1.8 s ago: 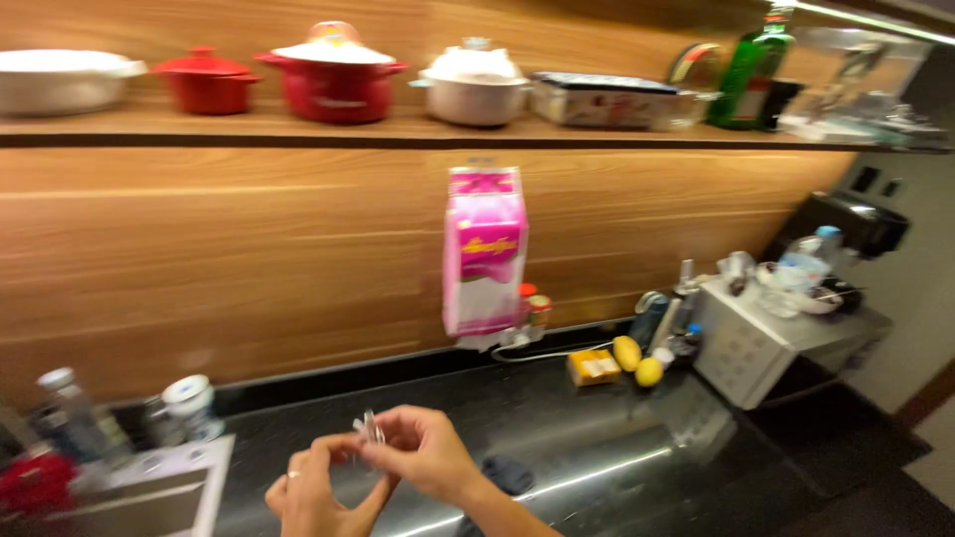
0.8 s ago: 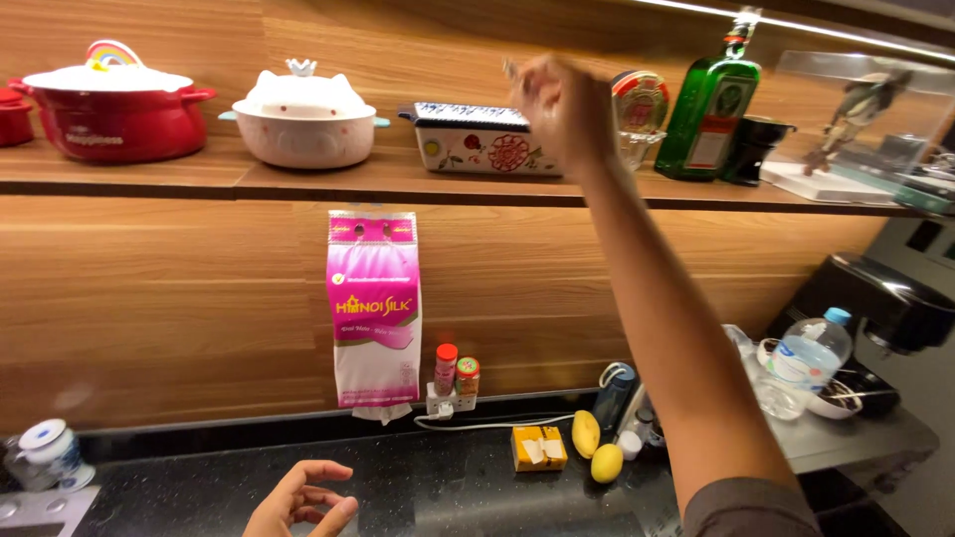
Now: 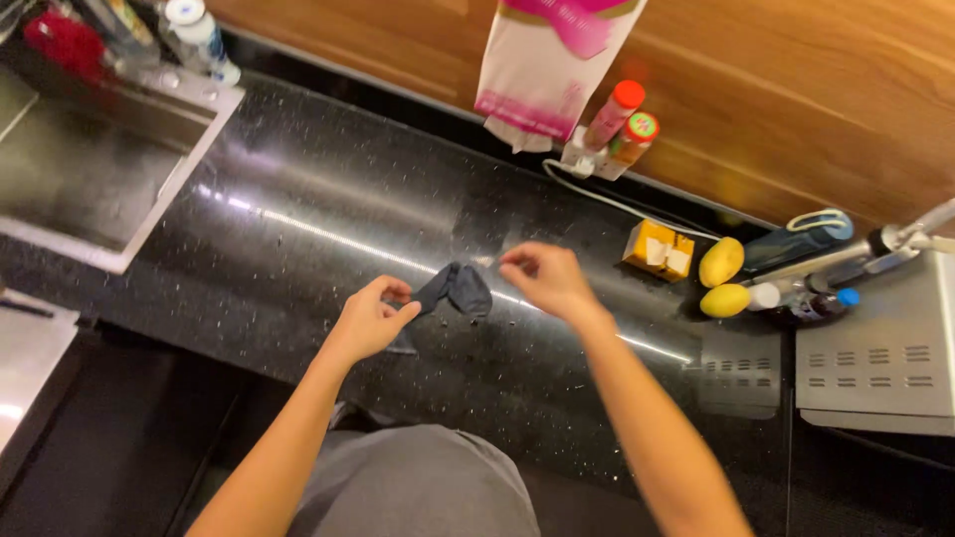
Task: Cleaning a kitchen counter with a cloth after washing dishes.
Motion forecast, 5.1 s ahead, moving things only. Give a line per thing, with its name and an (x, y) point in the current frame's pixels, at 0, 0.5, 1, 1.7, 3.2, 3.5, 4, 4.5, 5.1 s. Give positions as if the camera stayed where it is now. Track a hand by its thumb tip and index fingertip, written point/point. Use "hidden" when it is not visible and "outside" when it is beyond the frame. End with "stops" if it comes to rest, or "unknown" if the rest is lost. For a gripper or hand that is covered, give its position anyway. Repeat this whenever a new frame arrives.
dark gray cleaning cloth: (448, 292) (431, 298) (387, 329) (418, 350) (246, 243) (217, 203) (155, 306) (54, 288) outside
left hand: (413, 307)/(401, 290) (388, 349)/(378, 341) (281, 401)/(282, 391) (353, 403)/(354, 389) (112, 439)/(113, 435) outside outside outside outside
right hand: (504, 269)/(506, 260) (423, 286)/(462, 272) (370, 329)/(390, 288) (396, 350)/(438, 321) (170, 236)/(220, 200) (138, 193)/(182, 163) (89, 316)/(88, 288) outside outside

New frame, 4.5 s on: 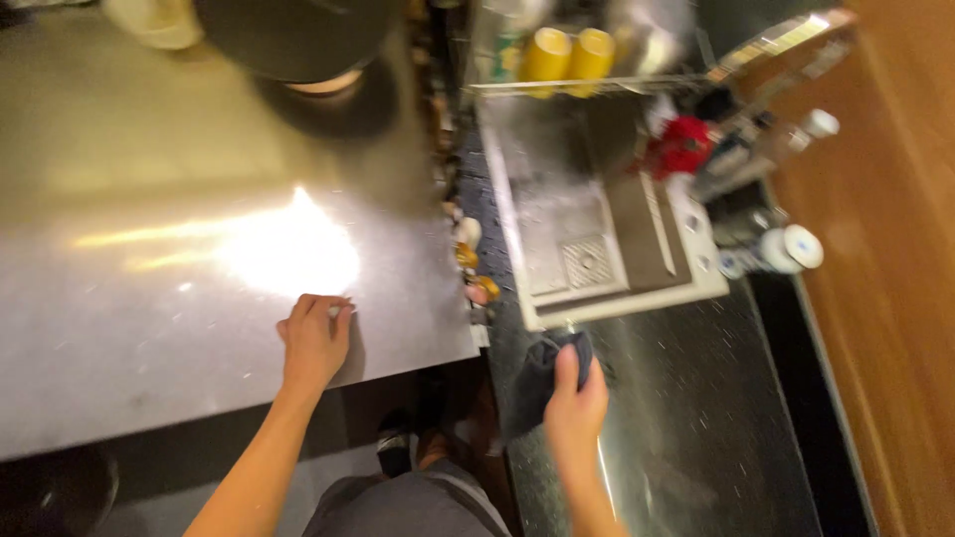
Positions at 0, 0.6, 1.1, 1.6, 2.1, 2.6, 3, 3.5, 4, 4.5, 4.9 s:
dark gray cleaning cloth: (543, 379) (370, 178) (262, 322) outside (101, 336) outside outside (140, 386) (244, 423) (480, 486) (552, 483)
crumpled white tissue scrap: (337, 309) (184, 422) outside outside outside outside outside outside outside (194, 481) (376, 384)
left hand: (347, 314)/(345, 308) (152, 395)/(148, 391) outside outside outside outside outside outside outside (133, 535)/(151, 503) (371, 404)/(385, 393)
right hand: (559, 353)/(554, 352) (323, 179)/(381, 151) (255, 349)/(241, 312) outside (87, 373)/(72, 316) outside outside (110, 389)/(131, 352) (253, 454)/(230, 423) (498, 487)/(495, 469) (573, 490)/(571, 472)

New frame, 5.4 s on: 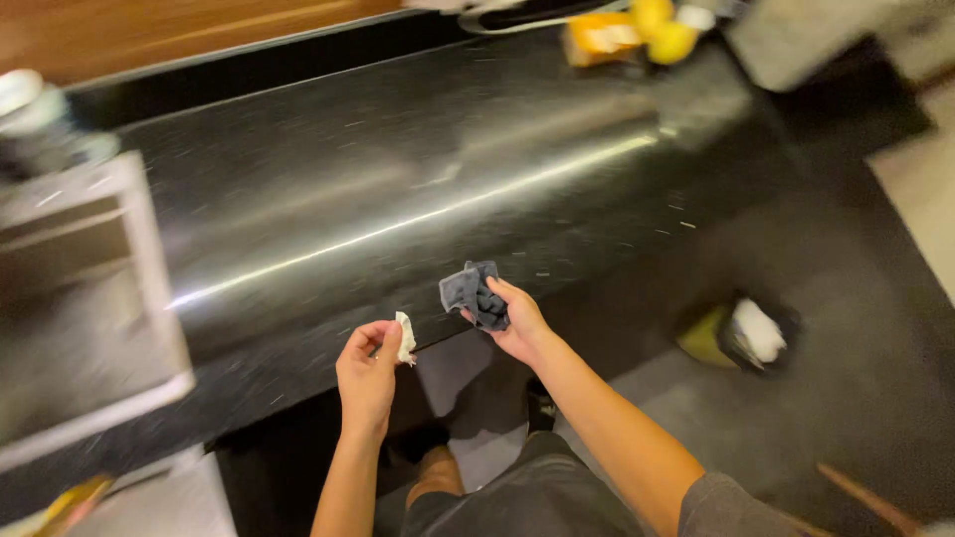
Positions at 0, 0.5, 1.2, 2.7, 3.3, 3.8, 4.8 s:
dark gray cleaning cloth: (475, 294) (796, 331) (816, 385) (722, 308) (741, 249) (493, 216) outside
crumpled white tissue scrap: (404, 339) (757, 337) hidden hidden hidden hidden hidden
small trash bin with black liner: (745, 334) (745, 334) (745, 334) (663, 274) (662, 291) (662, 291) hidden
left hand: (394, 329)/(398, 330) (756, 318)/(752, 328) (746, 332)/(729, 326) (671, 284)/(664, 273) (683, 294)/(667, 291) (454, 231)/(461, 217) outside
right hand: (492, 278)/(476, 277) (822, 327)/(801, 319) (835, 393)/(823, 382) (739, 308)/(726, 303) (762, 249)/(749, 242) (519, 189)/(495, 187) outside

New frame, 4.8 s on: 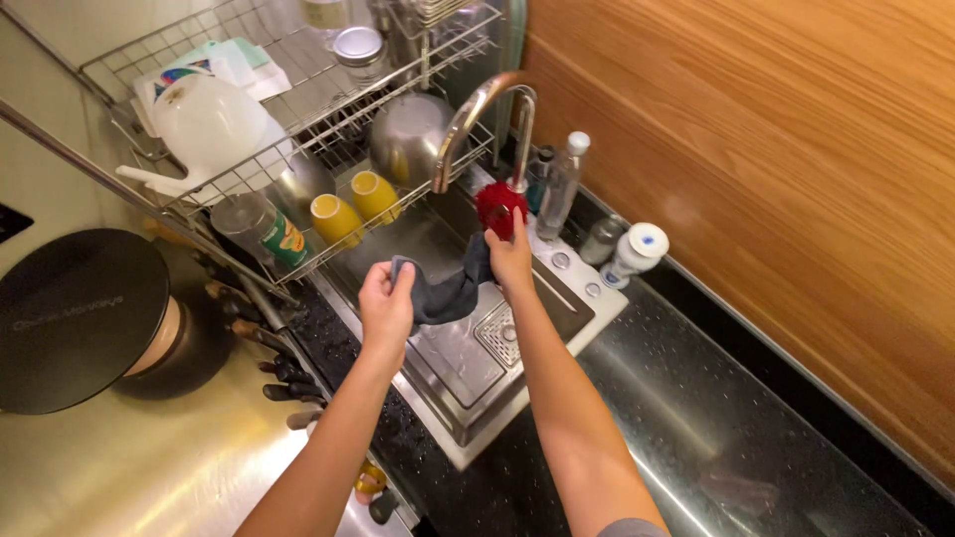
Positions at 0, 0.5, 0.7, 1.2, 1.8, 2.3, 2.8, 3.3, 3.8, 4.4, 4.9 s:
dark gray cleaning cloth: (445, 292) (437, 281) (434, 286) (439, 287) (425, 279) (450, 287) (429, 297) (453, 288) (446, 314) (436, 317) (441, 310)
left hand: (405, 264)/(407, 268) (419, 249)/(421, 257) (419, 248)/(422, 254) (416, 245)/(410, 247) (414, 231)/(414, 234) (448, 239)/(452, 241) (414, 253)/(413, 255) (428, 279)/(428, 284) (437, 284)/(452, 300) (430, 289)/(449, 303) (413, 274)/(443, 293)
right hand: (487, 234)/(514, 209) (465, 250)/(501, 217) (451, 274)/(468, 270) (470, 288)/(486, 284) (458, 313)/(469, 308) (460, 294)/(445, 293) (455, 290)/(463, 302) (455, 267)/(460, 275) (453, 260)/(456, 278) (439, 271)/(441, 288) (447, 268)/(447, 285)

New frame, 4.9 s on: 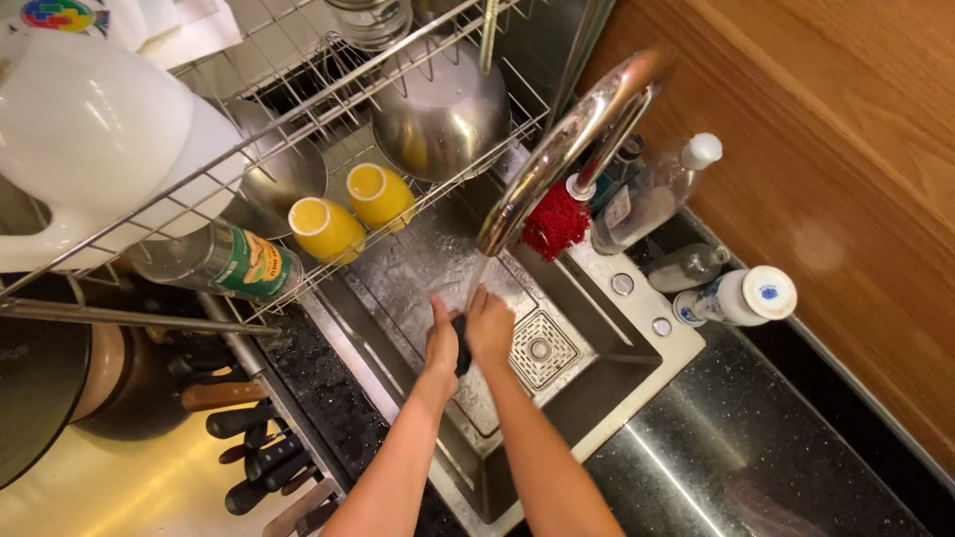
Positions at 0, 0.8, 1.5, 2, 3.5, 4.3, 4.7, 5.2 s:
dark gray cleaning cloth: (461, 343) (460, 336) (471, 333) (469, 311) (506, 335) (508, 330) (541, 272) (541, 269)
left hand: (427, 295)/(463, 313) (456, 299)/(470, 313) (461, 291)/(477, 317) (445, 285)/(476, 296) (500, 286)/(510, 317) (498, 288)/(511, 312) (512, 269)/(515, 289) (507, 264)/(511, 277)
right hand: (472, 293)/(470, 312) (473, 278)/(480, 294) (472, 281)/(484, 290) (472, 298)/(470, 307) (524, 267)/(521, 289) (526, 257)/(522, 281) (587, 230)/(562, 235) (593, 220)/(559, 239)

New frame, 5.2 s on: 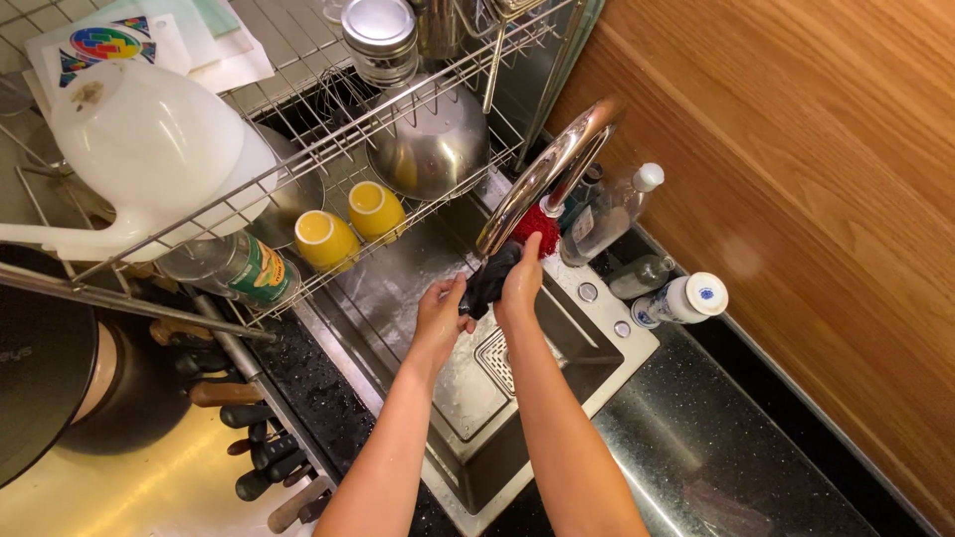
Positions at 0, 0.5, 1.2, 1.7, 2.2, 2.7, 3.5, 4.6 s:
dark gray cleaning cloth: (489, 279) (460, 335) (472, 289) (474, 288) (440, 313) (453, 330) (477, 333) (454, 343)
left hand: (459, 274)/(463, 287) (446, 278)/(458, 304) (454, 279)/(452, 283) (456, 274)/(454, 279) (437, 297)/(448, 303) (452, 310)/(458, 321) (476, 346)/(480, 327) (429, 291)/(445, 313)
right hand: (535, 235)/(506, 251) (464, 284)/(465, 296) (528, 243)/(503, 244) (525, 245)/(503, 245) (435, 302)/(445, 307) (462, 289)/(468, 309) (483, 310)/(453, 317) (458, 299)/(461, 329)

